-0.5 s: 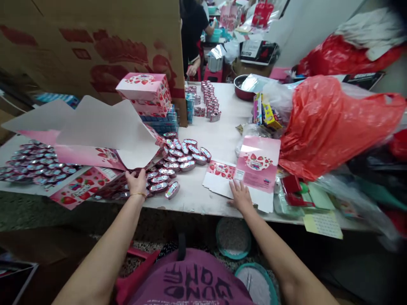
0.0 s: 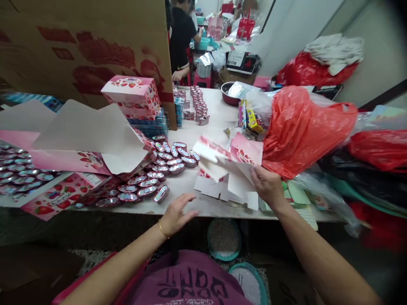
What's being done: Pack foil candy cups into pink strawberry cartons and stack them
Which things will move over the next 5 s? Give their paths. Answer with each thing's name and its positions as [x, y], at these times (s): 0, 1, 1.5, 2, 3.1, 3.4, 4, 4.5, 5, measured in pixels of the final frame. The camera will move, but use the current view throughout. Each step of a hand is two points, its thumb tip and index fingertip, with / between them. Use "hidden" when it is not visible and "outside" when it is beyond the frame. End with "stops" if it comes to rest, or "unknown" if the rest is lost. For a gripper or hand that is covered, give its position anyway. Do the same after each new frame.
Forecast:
pink strawberry carton: [230, 165] [201, 177] [194, 208] [209, 179] [199, 192] [200, 195] [200, 195] [200, 195] [196, 194]
left hand: [196, 211]/[195, 198] [161, 182]/[177, 171] [161, 205]/[172, 182] [158, 192]/[159, 195] [192, 216]/[197, 194] [193, 217]/[199, 198] [189, 198]/[192, 188] [186, 187]/[185, 172] [187, 188]/[189, 178]
right hand: [250, 173]/[249, 176] [224, 162]/[230, 144] unknown

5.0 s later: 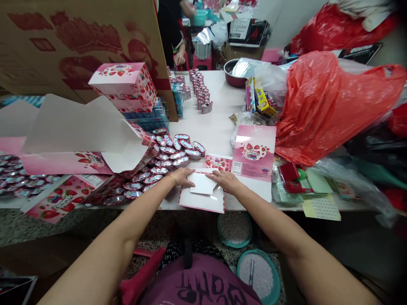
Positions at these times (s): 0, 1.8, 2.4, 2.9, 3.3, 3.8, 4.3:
pink strawberry carton: [203, 189] outside outside outside outside outside outside
left hand: [193, 183]/[195, 172] outside outside outside outside outside outside
right hand: [219, 180]/[207, 174] outside unknown

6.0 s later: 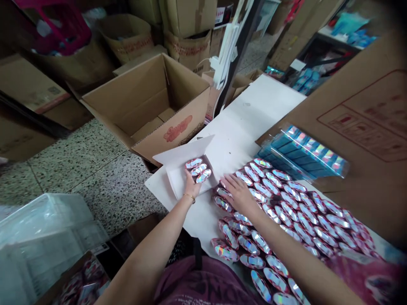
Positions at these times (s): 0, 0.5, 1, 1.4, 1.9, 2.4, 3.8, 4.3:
pink strawberry carton: [188, 168] [188, 168] [188, 168] [193, 164] [194, 164] [191, 168] [182, 179] [180, 181]
bunch of three foil candy cups: [198, 169] [204, 167] [204, 166] [194, 178] stops
foil candy cup: [223, 192] [220, 194] [218, 195] [208, 179] [196, 197] stops
pair of foil candy cups: hidden hidden hidden hidden [219, 192] [220, 193] [174, 178] [174, 178]
pair of foil candy cups: hidden hidden hidden hidden hidden [241, 181] [231, 179] [181, 198]
left hand: [204, 182]/[185, 167] [207, 169]/[195, 157] [200, 180]/[194, 160] [181, 185]/[178, 173] [202, 177]/[188, 165] [176, 186]/[168, 172] [171, 192]/[160, 178] [159, 184]/[156, 177]
right hand: [222, 193]/[218, 178] [223, 209]/[216, 197] [217, 212]/[204, 204] [208, 193]/[198, 180] [216, 202]/[226, 181] [219, 201]/[220, 184] [224, 182]/[232, 170] [183, 208]/[179, 182]

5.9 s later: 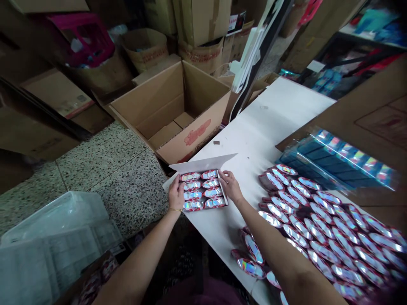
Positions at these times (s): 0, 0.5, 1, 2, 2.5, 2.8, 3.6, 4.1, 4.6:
pink strawberry carton: [202, 188] [203, 191] [204, 200] [203, 187] [204, 183] stops
left hand: [183, 183]/[180, 174] [182, 185]/[175, 175] [191, 196]/[190, 179] [196, 207]/[185, 185] [186, 199]/[184, 201] [185, 199]/[183, 201] [190, 206]/[184, 208] [188, 200]/[183, 203] [189, 202]/[184, 204]
right hand: [219, 178]/[217, 171] [217, 179]/[223, 163] [211, 190]/[202, 179] [220, 196]/[225, 179] [225, 190]/[230, 192] stops

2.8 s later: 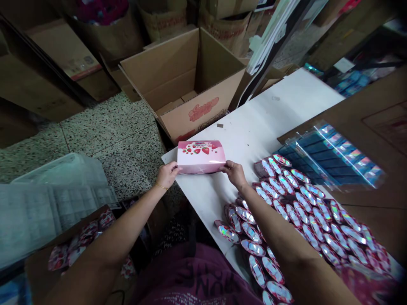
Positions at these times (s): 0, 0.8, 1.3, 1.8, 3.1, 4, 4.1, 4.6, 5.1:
pink strawberry carton: [201, 157] [202, 158] [203, 157] [203, 157] [201, 155] [202, 155] [197, 153] [233, 135] [239, 135]
pink strawberry carton: [382, 301] [382, 301] [382, 301] [382, 301] [382, 301] [382, 301] [382, 301] [311, 218] [257, 156]
left hand: [181, 169]/[179, 171] [184, 175]/[179, 176] [184, 171]/[179, 173] [185, 172]/[180, 173] [192, 171]/[200, 158] [196, 173]/[201, 163] [196, 171]/[202, 164] [246, 150]/[247, 137] [238, 154]/[235, 149]
right hand: [220, 167]/[223, 171] [222, 168]/[224, 173] [223, 168]/[223, 173] [223, 168]/[224, 173] [215, 169]/[205, 160] [205, 173]/[200, 163] [203, 176]/[202, 164] unknown

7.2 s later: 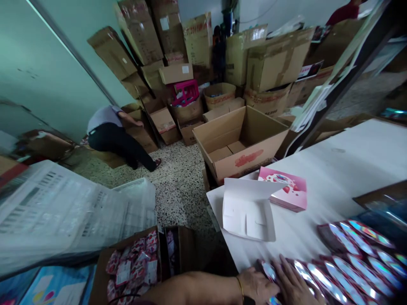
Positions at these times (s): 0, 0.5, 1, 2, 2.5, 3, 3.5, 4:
pink strawberry carton: [248, 212] [248, 212] [248, 212] [248, 212] [248, 212] [250, 205] [253, 198] [255, 199]
foil candy cup: [268, 273] [237, 264] [223, 251] [234, 221] [262, 217] stops
pair of foil candy cups: hidden [266, 272] [260, 276] [260, 202] stops
foil candy cup: hidden hidden hidden hidden outside [283, 266] [263, 225] [263, 227]
left hand: outside/[274, 293] [236, 270]/[239, 257] [222, 256]/[224, 244] [232, 225]/[236, 214] [262, 221]/[256, 201] unknown
right hand: [285, 283]/[273, 264] [265, 281]/[268, 256] [259, 279]/[259, 248] [274, 218]/[271, 203] outside [291, 282]/[278, 263] [262, 230]/[256, 223] [259, 231]/[255, 225]

